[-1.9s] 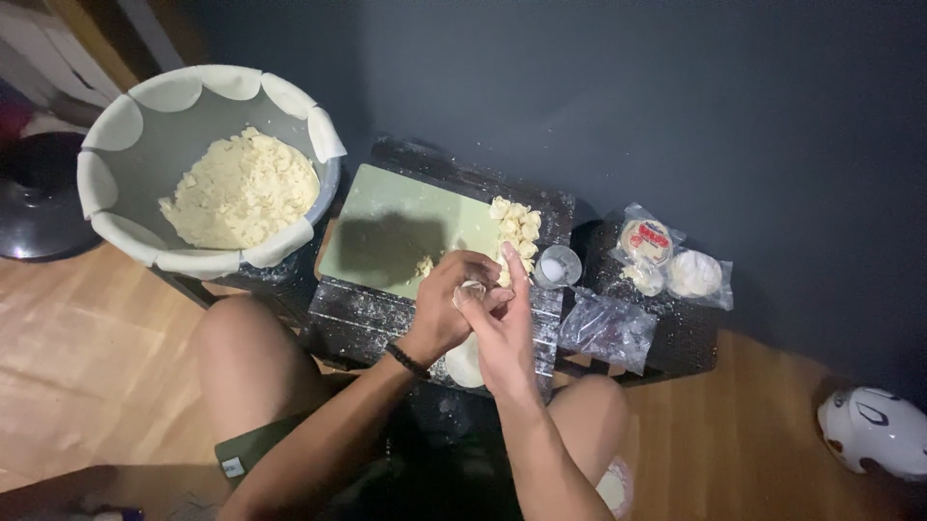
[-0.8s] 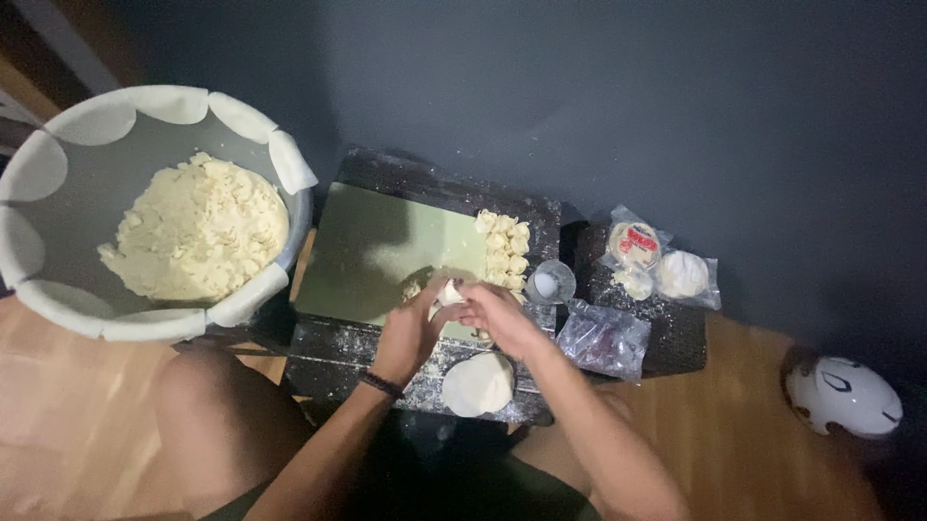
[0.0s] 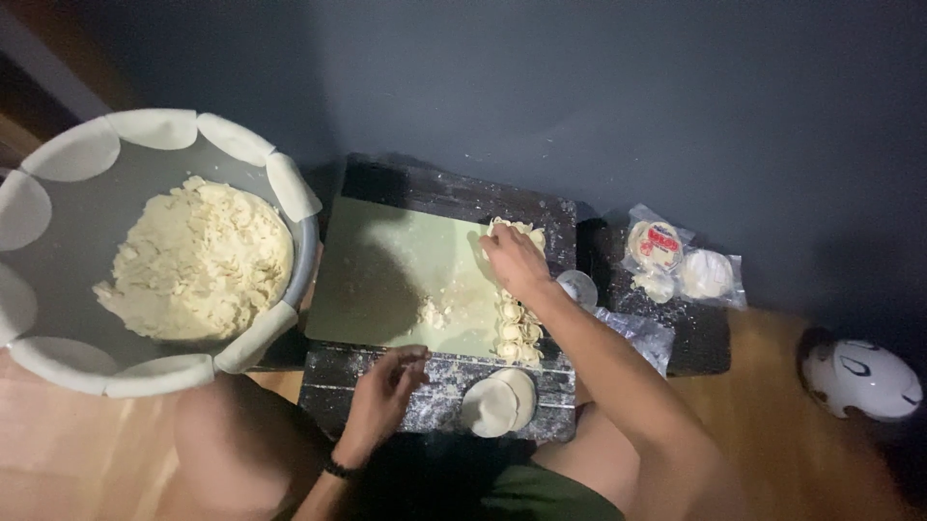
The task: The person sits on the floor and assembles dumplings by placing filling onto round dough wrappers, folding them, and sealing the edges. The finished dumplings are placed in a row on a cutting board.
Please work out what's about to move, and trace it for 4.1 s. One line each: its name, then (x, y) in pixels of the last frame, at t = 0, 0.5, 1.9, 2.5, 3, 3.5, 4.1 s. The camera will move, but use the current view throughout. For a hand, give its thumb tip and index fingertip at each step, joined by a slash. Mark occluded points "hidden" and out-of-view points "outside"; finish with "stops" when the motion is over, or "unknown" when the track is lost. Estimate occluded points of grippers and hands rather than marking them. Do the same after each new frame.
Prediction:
small clump of filling crumbs: (432, 313) (432, 313) (420, 318) (246, 239) hidden hidden hidden
left hand: (420, 362)/(428, 353) (399, 367)/(406, 358) (376, 414)/(382, 396) (313, 377)/(348, 362) (419, 346)/(453, 326) (492, 328)/(517, 309) (488, 394)/(477, 384)
right hand: (508, 262)/(486, 239) (439, 287)/(437, 276) (416, 330)/(411, 325) (248, 250)/(235, 236) (488, 313)/(483, 295) (528, 368)/(525, 333) (516, 391)/(521, 388)

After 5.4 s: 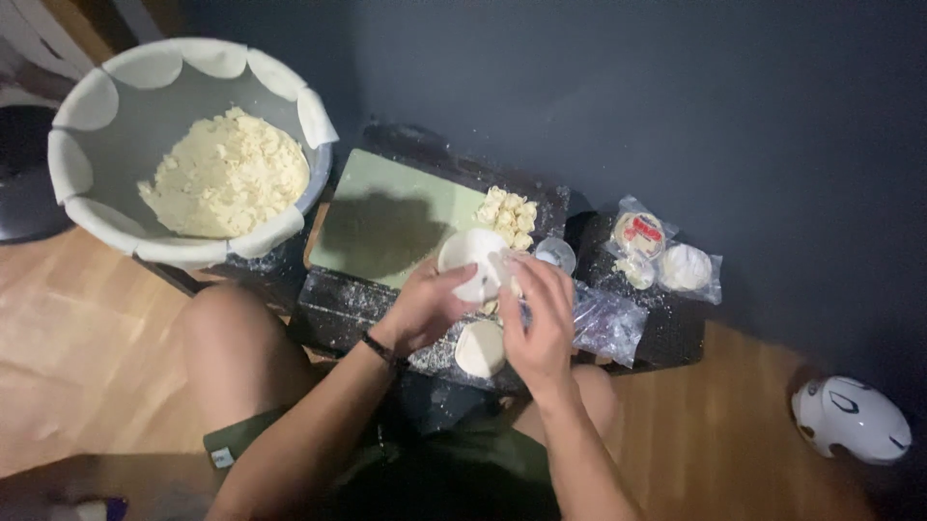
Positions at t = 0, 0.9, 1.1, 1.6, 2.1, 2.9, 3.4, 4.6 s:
round white dough wrapper: (474, 263) (488, 287) (488, 285) (494, 279) (476, 264) (492, 259) (473, 251) (485, 273)
metal spoon: hidden (571, 271) (579, 274) (573, 284) (567, 274) (509, 288) (568, 285) (585, 273)
left hand: (485, 256)/(487, 250) (497, 270)/(501, 271) (498, 276)/(500, 267) (497, 254)/(496, 266) (458, 237)/(478, 238) (455, 226)/(476, 235) (450, 224)/(474, 228) (485, 242)/(487, 252)
right hand: (496, 285)/(494, 268) (580, 265)/(578, 267) (608, 279)/(601, 278) (593, 298)/(581, 290) (608, 281)/(600, 278) (547, 295)/(539, 298) (616, 288)/(596, 288) (621, 279)/(608, 280)

